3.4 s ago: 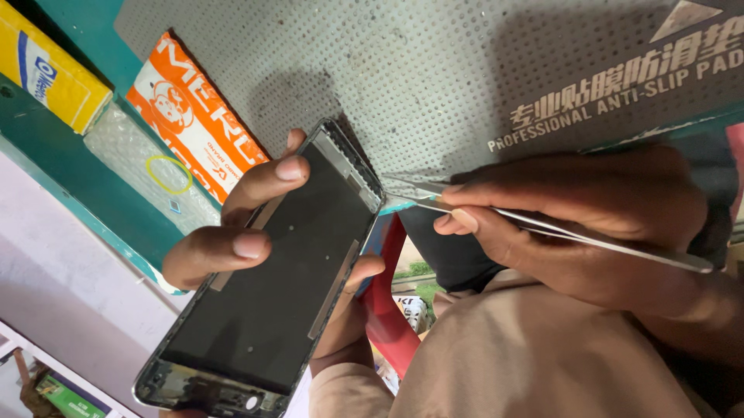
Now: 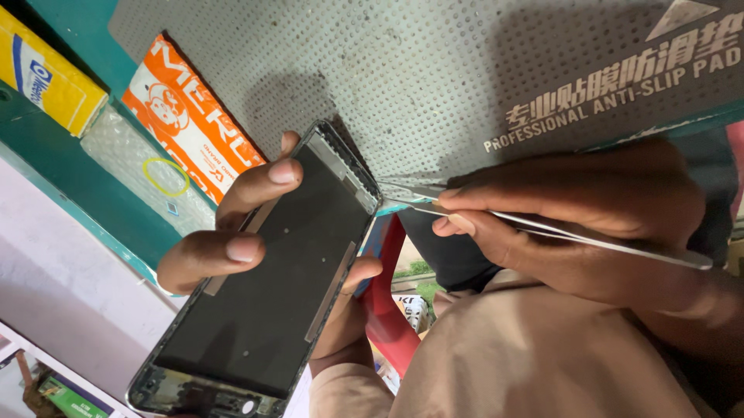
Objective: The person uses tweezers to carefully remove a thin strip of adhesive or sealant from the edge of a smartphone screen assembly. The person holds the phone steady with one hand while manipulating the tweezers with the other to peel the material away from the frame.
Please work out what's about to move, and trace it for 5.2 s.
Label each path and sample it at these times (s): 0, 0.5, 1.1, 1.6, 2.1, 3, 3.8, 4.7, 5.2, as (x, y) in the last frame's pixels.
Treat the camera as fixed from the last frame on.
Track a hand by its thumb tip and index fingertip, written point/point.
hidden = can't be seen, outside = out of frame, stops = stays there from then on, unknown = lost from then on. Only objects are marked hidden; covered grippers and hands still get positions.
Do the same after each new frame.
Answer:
metal tweezers: (546, 228) (552, 228) (550, 232) (545, 233) (546, 236) (550, 237) (548, 238) (551, 241) (554, 244)
right hand: (468, 227)/(457, 193) (493, 227)/(468, 186) (474, 252)/(443, 199) (466, 248)/(446, 200) (464, 239)/(445, 201) (469, 249)/(450, 206) (480, 237)/(464, 203) (455, 228)/(448, 202) (470, 248)/(452, 214)

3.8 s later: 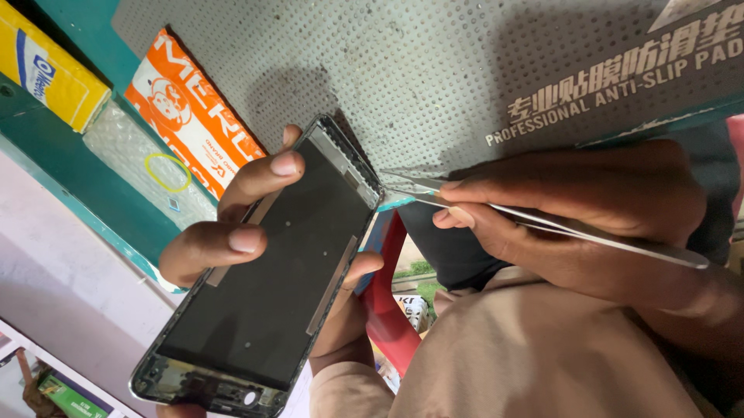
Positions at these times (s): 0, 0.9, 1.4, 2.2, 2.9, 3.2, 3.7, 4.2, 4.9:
smartphone frame assembly: (262, 272) (261, 269) (262, 268) (267, 271) (261, 271) (261, 270) (273, 273) (146, 401) (61, 387)
metal tweezers: (545, 222) (550, 220) (549, 224) (537, 230) (533, 225) (536, 222) (523, 237) outside hidden
orange and white Mercury packet: (196, 122) (196, 122) (196, 122) (196, 122) (196, 122) (196, 122) (196, 122) (196, 122) (233, 288)
left hand: (325, 315)/(262, 242) (357, 305)/(256, 235) (353, 301)/(252, 236) (350, 311)/(246, 254) (350, 314)/(247, 263) (353, 315)/(250, 269) (355, 289)/(252, 257) outside/(99, 339) outside
right hand: (478, 225)/(463, 190) (455, 214)/(448, 188) (468, 235)/(452, 201) (464, 237)/(454, 201) (455, 224)/(450, 193) (452, 230)/(446, 195) (468, 234)/(456, 206) (418, 299)/(419, 267) (319, 405)/(279, 374)

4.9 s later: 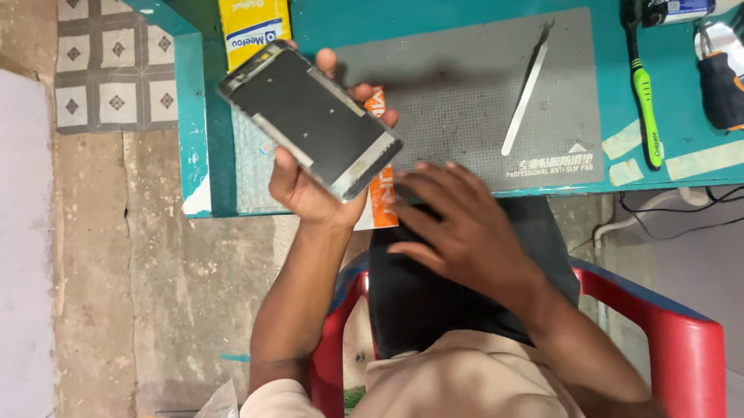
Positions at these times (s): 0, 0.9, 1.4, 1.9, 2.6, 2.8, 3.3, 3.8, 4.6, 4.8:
smartphone frame assembly: (310, 121) (432, 73) (468, 73) (453, 73) (453, 71) (452, 73) (453, 72) (461, 74) (467, 77) (463, 81)
green and black toothbrush: (642, 84) (711, 27) (545, 196) (511, 191) (519, 193) (506, 198) (515, 202) (613, 125) (715, 66) (715, 66)
orange and white Mercury packet: (366, 159) (350, 83) stops
left hand: (279, 153)/(294, 69) (380, 87)/(453, 35) (423, 92)/(495, 40) (421, 88)/(476, 38) (416, 82)/(475, 40) (418, 83)/(478, 42) (417, 86)/(473, 41) (419, 94)/(486, 46) stops
right hand: (398, 253)/(399, 203) (703, 43)/(721, 14) (523, 198)/(518, 177) (494, 188)/(480, 169) (501, 193)/(498, 173) (484, 193)/(479, 175) (502, 201)/(496, 179) (595, 125)/(607, 95) (541, 174)/(528, 130) (507, 193)/(494, 150)

